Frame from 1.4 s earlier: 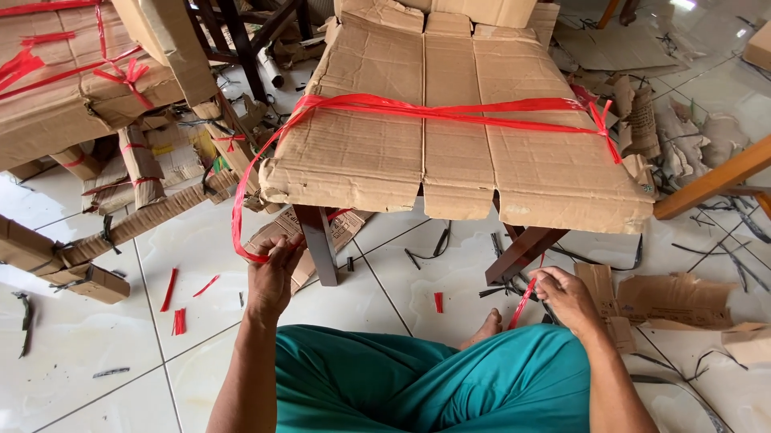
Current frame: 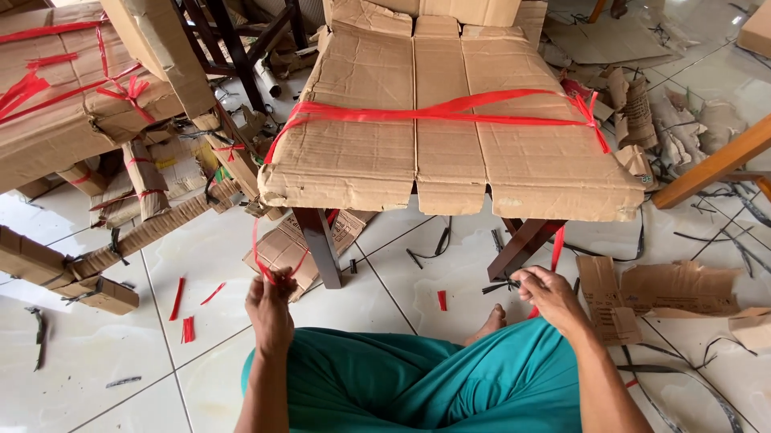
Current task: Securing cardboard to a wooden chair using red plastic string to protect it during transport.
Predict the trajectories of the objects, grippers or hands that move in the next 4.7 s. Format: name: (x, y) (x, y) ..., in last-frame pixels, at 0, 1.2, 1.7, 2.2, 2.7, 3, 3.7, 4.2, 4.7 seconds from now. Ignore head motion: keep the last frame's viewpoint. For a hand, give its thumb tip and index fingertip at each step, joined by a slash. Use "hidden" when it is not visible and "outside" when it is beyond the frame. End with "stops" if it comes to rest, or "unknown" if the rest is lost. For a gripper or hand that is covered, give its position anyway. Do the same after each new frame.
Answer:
cardboard-wrapped dark wooden chair: (448, 138) (448, 138) (448, 138) (448, 138) (448, 138) (448, 138) (448, 138) (448, 140) (443, 60)
long red plastic string: (301, 111) (290, 152) (281, 142) (279, 141) (283, 149) (267, 149) (287, 143) (283, 152) (245, 66)
left hand: (265, 269)/(276, 274) (263, 300)/(266, 298) (246, 253)/(242, 251) (238, 289)/(247, 291) (212, 334)/(221, 337) (244, 340)/(179, 330) (287, 311)/(286, 304) (269, 312)/(270, 300) (234, 264)/(233, 257)
right hand: (524, 275)/(515, 277) (305, 310)/(298, 308) (406, 312)/(395, 311) (392, 325)/(384, 314) (335, 349)/(348, 357) (353, 344)/(358, 353) (483, 258)/(490, 248) (563, 225)/(543, 219) (581, 148)/(544, 165)

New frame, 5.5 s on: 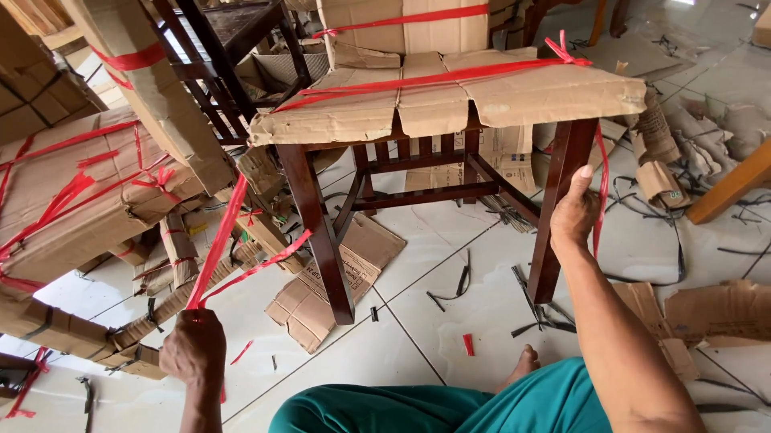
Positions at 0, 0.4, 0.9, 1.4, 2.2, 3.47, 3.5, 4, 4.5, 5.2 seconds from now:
cardboard-wrapped dark wooden chair: (431, 106) (433, 109) (435, 104) (428, 107) (437, 102) (411, 114) (409, 115) (398, 118) (405, 121) (380, 129)
long red plastic string: (239, 192) (238, 194) (259, 210) (248, 210) (275, 228) (441, 239) (447, 242) (458, 238) (442, 240) (440, 235)
left hand: (197, 306)/(199, 323) (195, 309)/(206, 327) (256, 266)/(259, 265) (314, 231)/(322, 233) (348, 219)/(345, 237) (331, 235)/(301, 230) (330, 236)/(301, 232) (429, 259)/(405, 229) (582, 237)/(542, 227) (568, 236)/(549, 233)
right hand: (590, 170)/(560, 202) (589, 174)/(558, 199) (586, 170)/(554, 187) (579, 162)/(559, 175) (591, 156)/(598, 165) (545, 238)/(550, 232) (544, 237)/(549, 233) (542, 237)/(544, 230) (550, 230)/(545, 224) (584, 219)/(561, 217)

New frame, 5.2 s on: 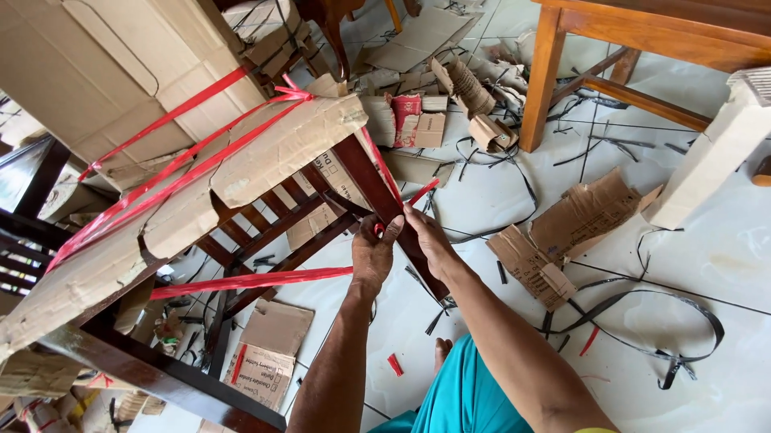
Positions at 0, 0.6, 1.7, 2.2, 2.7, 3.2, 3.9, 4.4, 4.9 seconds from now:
cardboard-wrapped dark wooden chair: (181, 212) (209, 193) (255, 228) (256, 230) (219, 243) (219, 243) (199, 223) (196, 265) (214, 271)
long red plastic string: (289, 277) (271, 290) (267, 184) (263, 193) (252, 221) (248, 221) (287, 179) (269, 184) (245, 178)
left hand: (403, 223)/(394, 226) (309, 326)/(266, 321) (226, 365)/(221, 379) (214, 353)/(210, 371) (77, 392)/(55, 388) (116, 281)/(92, 287) (361, 274)/(343, 245) (345, 375)/(345, 366) unknown
right hand: (402, 204)/(396, 208) (391, 197)/(386, 221) (427, 283)/(422, 278) (417, 291)/(423, 278) (420, 232)/(409, 245) (426, 205)/(413, 219) (406, 158)/(394, 172) (351, 154)/(353, 160) (295, 171)/(320, 169)

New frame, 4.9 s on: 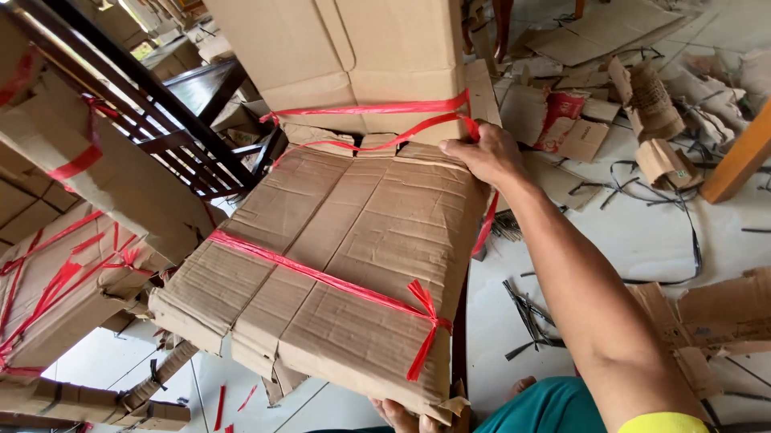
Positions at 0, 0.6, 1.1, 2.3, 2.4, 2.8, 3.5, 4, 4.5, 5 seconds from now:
cardboard-wrapped dark wooden chair: (343, 223) (326, 233) (324, 244) stops
long red plastic string: (392, 142) (401, 154) (476, 241) (513, 248) (507, 244) (504, 215) (504, 259) (476, 232) (472, 240) (461, 236)
right hand: (443, 146)/(464, 149) (459, 171)/(480, 173) (586, 301)/(577, 304) (664, 329)/(644, 332) (584, 337)/(570, 336) (564, 348)/(548, 332) (746, 321)/(721, 329) outside outside outside

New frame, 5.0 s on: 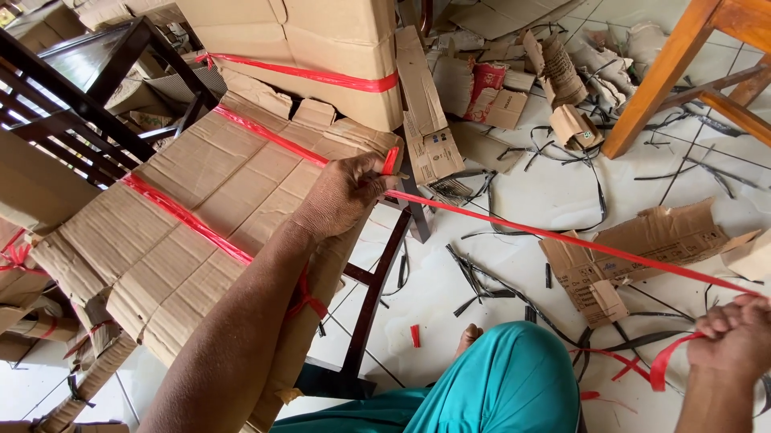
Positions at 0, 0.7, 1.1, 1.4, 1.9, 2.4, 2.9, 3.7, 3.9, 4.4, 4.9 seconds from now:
long red plastic string: (398, 195) (378, 204) (397, 181) (394, 187) (396, 183) (386, 182) (387, 175) (381, 168) (383, 163) (397, 170) (390, 160)
left hand: (393, 186)/(388, 187) (384, 178)/(390, 175) (389, 172)/(388, 171) (373, 184)/(372, 185) (378, 184)/(374, 182) (382, 187)/(373, 182) (369, 175)/(361, 168) (362, 155)/(363, 159) (368, 155)/(370, 159) (389, 178)/(389, 179) (391, 148)/(390, 156)
right hand: (756, 298)/(749, 303) (372, 215)/(384, 187) (445, 191)/(432, 206) (449, 195)/(437, 210) (446, 191)/(433, 192) (376, 197)/(382, 164) (371, 180)/(385, 161) (378, 185)/(388, 155) (370, 189)/(389, 140) (378, 183)/(396, 133) (386, 171)/(392, 156)

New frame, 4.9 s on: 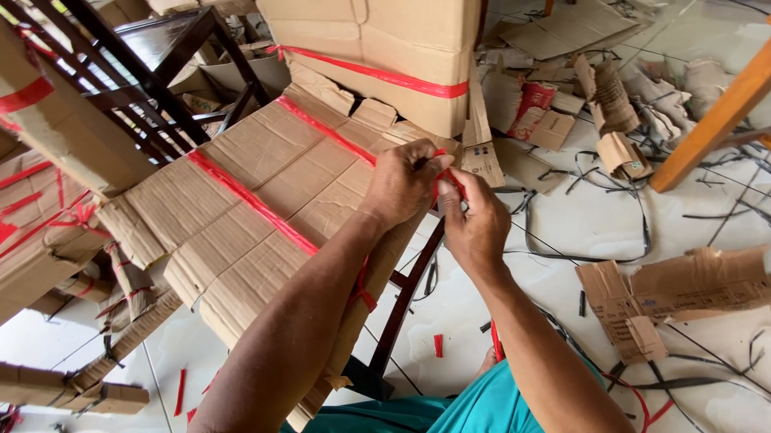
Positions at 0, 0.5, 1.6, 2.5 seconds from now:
long red plastic string: (443, 176) (450, 174) (448, 177) (438, 209)
left hand: (446, 164)/(444, 172) (454, 158)/(447, 160) (445, 183)/(442, 179) (309, 140)/(306, 141)
right hand: (439, 186)/(445, 172) (434, 180)/(452, 161) (454, 174)/(445, 174) (463, 207)/(451, 214)

